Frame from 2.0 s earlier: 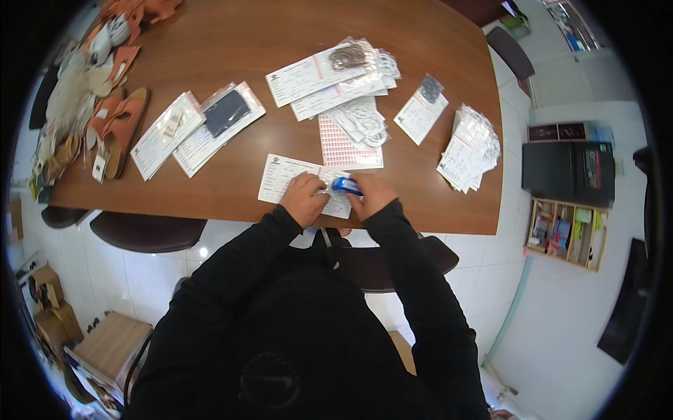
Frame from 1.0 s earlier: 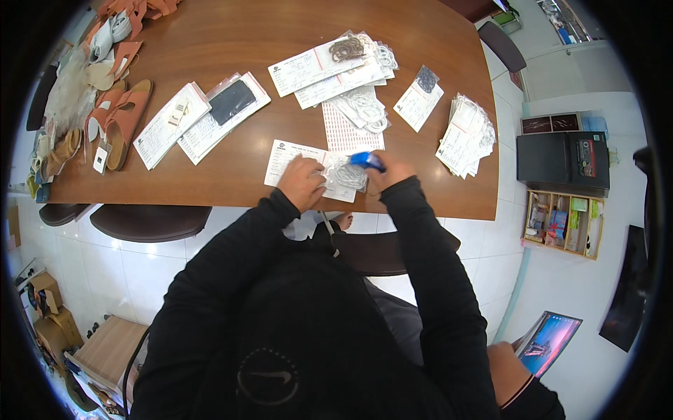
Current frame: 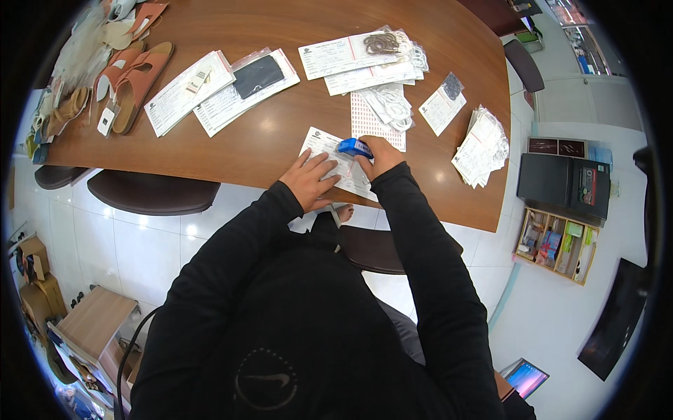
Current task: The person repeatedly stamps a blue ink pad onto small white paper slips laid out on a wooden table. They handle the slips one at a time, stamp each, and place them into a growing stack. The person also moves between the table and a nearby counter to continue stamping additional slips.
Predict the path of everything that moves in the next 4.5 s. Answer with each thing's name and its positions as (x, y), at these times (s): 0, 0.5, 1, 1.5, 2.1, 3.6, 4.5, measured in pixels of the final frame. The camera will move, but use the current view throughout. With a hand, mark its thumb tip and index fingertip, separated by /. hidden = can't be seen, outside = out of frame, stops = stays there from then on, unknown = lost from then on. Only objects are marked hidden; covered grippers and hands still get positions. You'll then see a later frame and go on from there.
blue self-inking stamp: (354, 148) (349, 149) (352, 149) (354, 146) (350, 145) (415, 238) (444, 180)
paper slip with bagged white cord: (339, 166) (338, 165) (338, 166) (339, 166) (338, 165) (380, 54) hidden
stack of slips with brown and white cords: (364, 60) (364, 60) (364, 60) (364, 60) (364, 60) (402, 67) (384, 57)
left hand: (328, 201)/(338, 178) (329, 202)/(337, 178) (328, 202)/(338, 178) (328, 202)/(338, 178) (327, 201)/(337, 177) (364, 87)/(369, 34) (369, 66)/(342, 37)
right hand: (357, 157)/(362, 140) (353, 158)/(357, 143) (355, 157)/(360, 143) (357, 157)/(363, 140) (355, 157)/(364, 141) (410, 246)/(424, 242) (392, 119)/(413, 109)

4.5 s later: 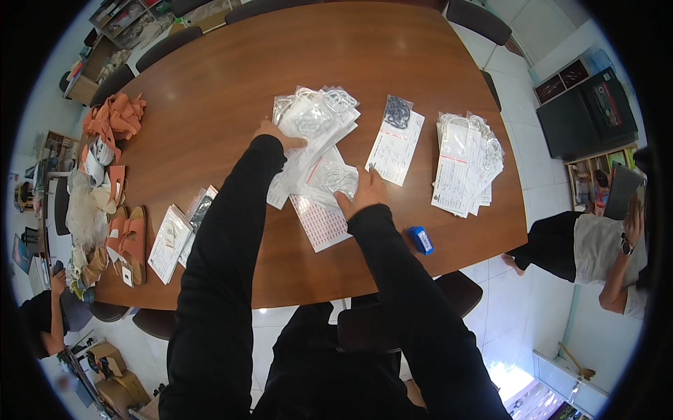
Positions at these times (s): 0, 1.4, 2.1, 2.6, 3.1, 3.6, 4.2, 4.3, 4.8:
stack of slips with brown and white cords: (312, 126) (263, 263) (269, 286) (263, 286) (246, 290) (285, 289) (282, 284) (288, 281) (266, 259)
small bunch of slips with white laces: (321, 181) (303, 174) (247, 243) hidden hidden hidden hidden hidden hidden
stack of slips with small labels: (169, 244) (169, 244) (169, 244) (169, 244) (182, 230) (182, 240) (183, 258) (184, 261) (249, 209)
stack of slips with black swatch: (200, 215) (200, 215) (200, 215) (200, 215) (200, 215) (200, 215) (200, 215) (200, 215) (254, 178)
left hand: (304, 144)/(271, 125) (229, 265)/(229, 263) (242, 284)/(242, 276) (255, 270)/(252, 259) (189, 256)/(167, 229) (192, 260)/(170, 238) (183, 264)/(177, 255) (183, 266)/(185, 260) (253, 235)/(247, 227)
right hand: (341, 197)/(360, 172) (316, 205)/(344, 175) (283, 229)/(273, 217) (262, 273)/(259, 249) (258, 278)/(262, 263) (293, 290)/(302, 279) (292, 280)/(301, 267) (298, 275)/(305, 262) (279, 250)/(280, 242)

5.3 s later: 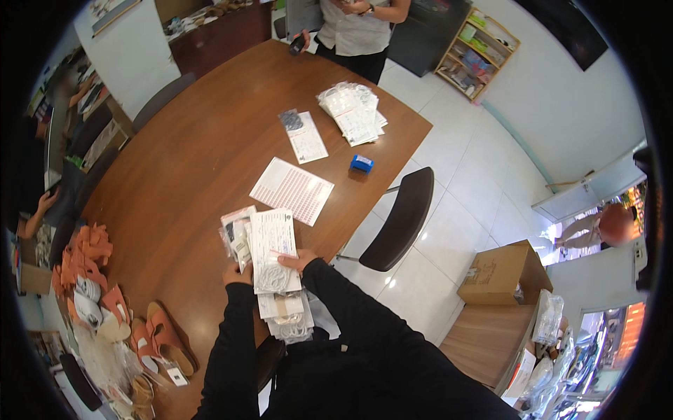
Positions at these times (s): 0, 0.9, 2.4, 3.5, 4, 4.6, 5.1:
stack of slips with brown and white cords: (278, 268) (462, 320) outside (538, 354) (534, 357) (543, 370) (543, 370)
stack of slips with small labels: (242, 241) (426, 252) outside outside outside outside outside
stack of slips with black swatch: (233, 219) (452, 210) (439, 407) (441, 406) (442, 407) (492, 406) (530, 411)
left hand: (248, 265)/(243, 267) (414, 250)/(415, 243) outside/(415, 419) outside outside outside outside
right hand: (278, 259)/(275, 257) (482, 333)/(476, 327) outside (549, 360)/(546, 361) (549, 360)/(546, 363) (491, 419)/(488, 413) (522, 412)/(523, 409)

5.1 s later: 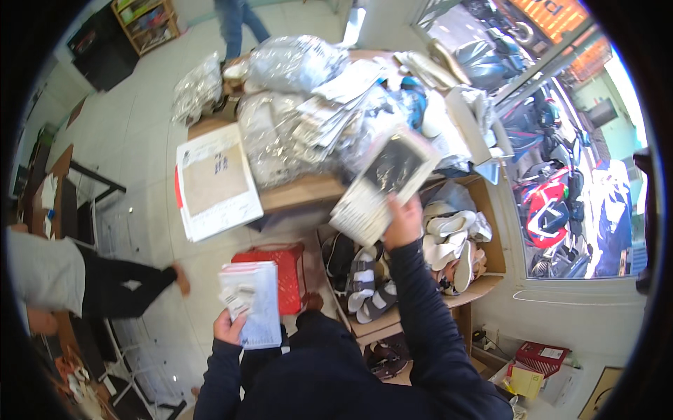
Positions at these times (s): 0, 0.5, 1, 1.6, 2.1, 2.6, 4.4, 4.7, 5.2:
stack of slips with small labels: (250, 303) (223, 343) (268, 315) (267, 295) (267, 292) hidden hidden hidden hidden
stack of slips with black swatch: (385, 185) (443, 123) hidden hidden hidden hidden hidden hidden hidden
paper slip with bagged dark cord: hidden hidden hidden hidden (42, 237) (42, 237) (55, 220) (59, 202) (59, 197)
fanned stack of slips with white laces: (48, 192) (48, 192) (48, 192) (48, 192) (48, 192) (48, 192) (52, 205) stops
left hand: (243, 316)/(244, 306) (221, 352)/(217, 342) (255, 323)/(253, 316) (239, 303)/(229, 295) (253, 352)/(250, 345) (127, 323)/(124, 317) (53, 226)/(55, 230) (54, 206)/(55, 221) (52, 198)/(53, 206)
right hand: (388, 199)/(389, 192) (447, 123)/(456, 123) (401, 224)/(398, 223) (311, 310)/(313, 304) (282, 305)/(283, 296) (170, 297)/(173, 294) (53, 196)/(58, 190) stops

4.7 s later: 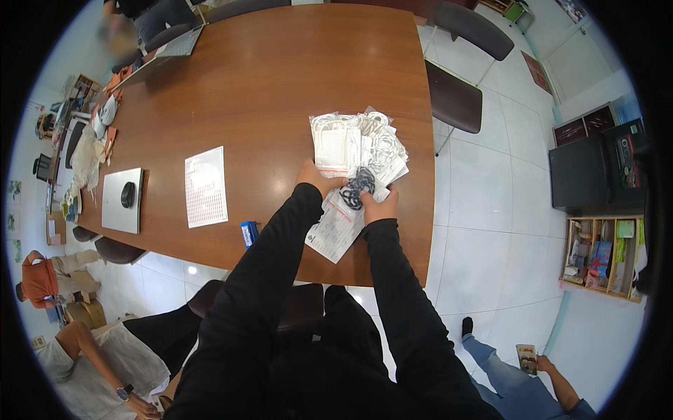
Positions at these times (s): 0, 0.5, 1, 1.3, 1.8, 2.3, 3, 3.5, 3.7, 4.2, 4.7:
blue self-inking stamp: (249, 233) (249, 233) (249, 233) (249, 233) (249, 233) (252, 207) (256, 175) (151, 321) (138, 324) (133, 363) (173, 391)
paper slip with bagged dark cord: (343, 215) (353, 218) (362, 220) (330, 224) (196, 272) (216, 306) (179, 349) (168, 370) (173, 379) (189, 406) (167, 389)
fanned stack of slips with white laces: (357, 153) (355, 157) (353, 159) (321, 160) (149, 206) (173, 237) (137, 340) (149, 378) (162, 390) outside (187, 408)
paper slip with bagged white cord: hidden hidden hidden hidden (344, 209) (280, 254) hidden hidden hidden hidden hidden
left hand: (344, 184)/(320, 165) (356, 199)/(346, 180) (357, 206)/(348, 190) (320, 216)/(321, 197) (181, 269)/(176, 244) (203, 305)/(200, 279) (170, 348)/(169, 339) (166, 372)/(167, 369) (174, 382)/(176, 380) (193, 410)/(196, 410) (169, 394)/(176, 394)
right hand: (363, 191)/(387, 183) (369, 188)/(376, 186) (373, 188)/(377, 190) (343, 195)/(349, 185) (346, 197)/(356, 153) (280, 223)/(277, 200) (246, 183)/(241, 171) (143, 329)/(142, 320) (133, 333)/(133, 326) (130, 369)/(131, 367) (170, 397)/(172, 395)

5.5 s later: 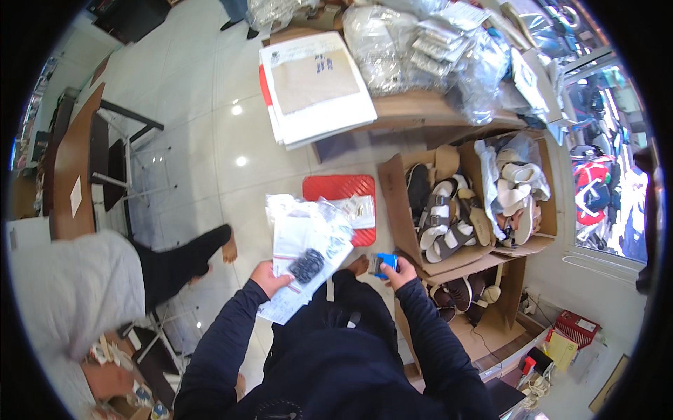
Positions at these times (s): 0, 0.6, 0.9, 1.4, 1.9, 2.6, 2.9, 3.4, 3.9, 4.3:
blue self-inking stamp: (384, 266) (385, 272) (419, 259) (427, 262) (412, 268) (409, 244) (387, 207) (360, 224) (359, 233) (369, 186)
paper slip with bagged dark cord: (294, 283) (321, 212) (320, 92) (307, 100) (307, 93) (340, 235) (345, 210) (338, 190) (347, 191) (341, 192)
fanned stack of slips with white laces: (309, 233) (322, 136) (298, 43) (304, 52) (323, 87) (323, 87) (323, 87) (323, 87) hidden hidden
left hand: (291, 278)/(292, 269) (309, 204)/(315, 190) (306, 82)/(306, 78) (308, 96)/(263, 78) (326, 124)/(280, 87) (329, 260)/(340, 229) (329, 226)/(340, 198) (319, 207)/(334, 183) (327, 207)/(342, 183) (331, 207)/(341, 191)
right hand: (382, 264)/(385, 265) (383, 271)/(387, 272) (417, 259)/(418, 257) (425, 261)/(427, 262) (409, 267)/(411, 265) (405, 246)/(410, 244) (385, 212)/(391, 203) (363, 229)/(364, 217) (364, 237)/(363, 224) (373, 195)/(373, 182)

